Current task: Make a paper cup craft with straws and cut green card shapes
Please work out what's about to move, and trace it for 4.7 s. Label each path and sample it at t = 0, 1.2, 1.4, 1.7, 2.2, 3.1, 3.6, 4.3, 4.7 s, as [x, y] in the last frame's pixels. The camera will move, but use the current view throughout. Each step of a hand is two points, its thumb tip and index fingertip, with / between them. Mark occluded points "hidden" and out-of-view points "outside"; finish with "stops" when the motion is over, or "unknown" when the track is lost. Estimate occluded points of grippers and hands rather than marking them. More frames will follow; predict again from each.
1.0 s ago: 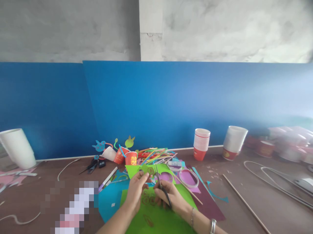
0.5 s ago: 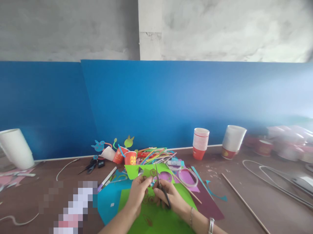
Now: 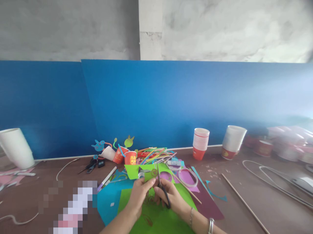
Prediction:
left hand: [157, 178]/[155, 185] [156, 178]/[152, 192] [155, 178]/[150, 192] [154, 177]/[149, 191] [152, 176]/[148, 189] [149, 174]/[147, 183] [149, 174]/[146, 185] [150, 175]/[148, 183] [149, 173]/[148, 181]

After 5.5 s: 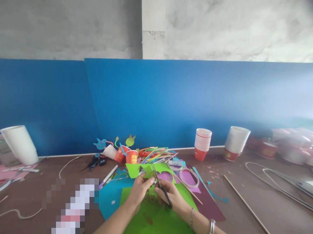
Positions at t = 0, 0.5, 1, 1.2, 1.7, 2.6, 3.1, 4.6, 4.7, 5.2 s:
left hand: [156, 178]/[155, 180] [154, 177]/[154, 180] [152, 176]/[150, 182] [152, 176]/[149, 182] [153, 177]/[150, 184] stops

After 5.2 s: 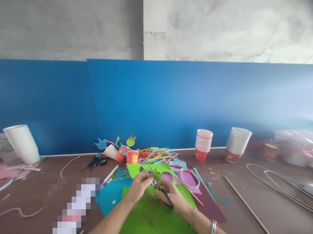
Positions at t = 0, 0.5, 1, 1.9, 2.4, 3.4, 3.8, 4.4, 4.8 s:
black-handled scissors: [160, 188] [161, 188] [161, 189] [161, 189] [161, 189] [165, 182] [162, 188] [160, 190] [160, 190]
left hand: [154, 178]/[152, 184] [153, 176]/[151, 183] [154, 180]/[151, 185] [152, 176]/[149, 183] [152, 175]/[148, 182] [149, 173]/[147, 178] [149, 179]/[150, 182] [152, 180]/[151, 180] [152, 180]/[151, 181]
right hand: [152, 192]/[156, 189] [152, 193]/[155, 187] [153, 194]/[155, 183] [154, 192]/[156, 182] [155, 193]/[156, 185] [158, 181]/[159, 180] [157, 190]/[157, 187] [154, 196]/[155, 195] [154, 195]/[155, 196]

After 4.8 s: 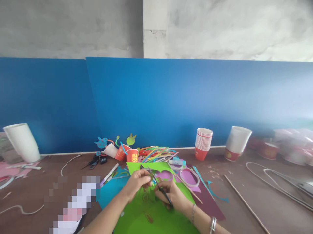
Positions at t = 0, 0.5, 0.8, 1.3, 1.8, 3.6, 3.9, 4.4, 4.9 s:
black-handled scissors: [159, 188] [160, 188] [161, 188] [169, 179] [169, 179] [160, 180] [164, 177] [170, 175] [163, 181]
small green card piece with drawn circle: [151, 177] [148, 176] [148, 179] [151, 186] [151, 196] stops
left hand: [152, 178]/[151, 179] [149, 175]/[148, 179] [148, 178]/[147, 182] [151, 184]/[150, 190] [141, 198]/[149, 185] [154, 195]/[158, 189] [151, 192]/[153, 187] [161, 182]/[158, 184] [155, 174]/[154, 178]
right hand: [154, 193]/[155, 194] [158, 195]/[157, 194] [158, 193]/[157, 192] [161, 179]/[164, 181] [161, 177]/[162, 180] [166, 189]/[160, 176] [165, 184]/[162, 176] [162, 176]/[167, 169] [154, 186]/[157, 180]

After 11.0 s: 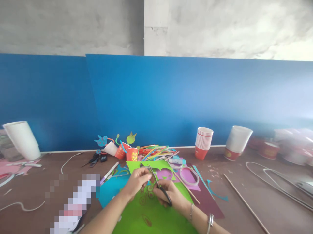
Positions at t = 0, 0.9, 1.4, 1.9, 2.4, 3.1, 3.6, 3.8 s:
black-handled scissors: [159, 186] [159, 186] [164, 180] [165, 179] [160, 184] stops
left hand: [153, 174]/[150, 179] [153, 177]/[150, 181] [156, 182]/[152, 181] [160, 178]/[157, 180] [153, 172]/[152, 173] [154, 173]/[153, 173] [155, 177]/[154, 177] [158, 177]/[153, 180]
right hand: [150, 191]/[155, 194] [150, 193]/[154, 195] [155, 182]/[157, 180] [156, 179]/[160, 181] [153, 188]/[154, 189] [152, 188]/[155, 190] [153, 185]/[155, 188] [154, 185]/[155, 186]

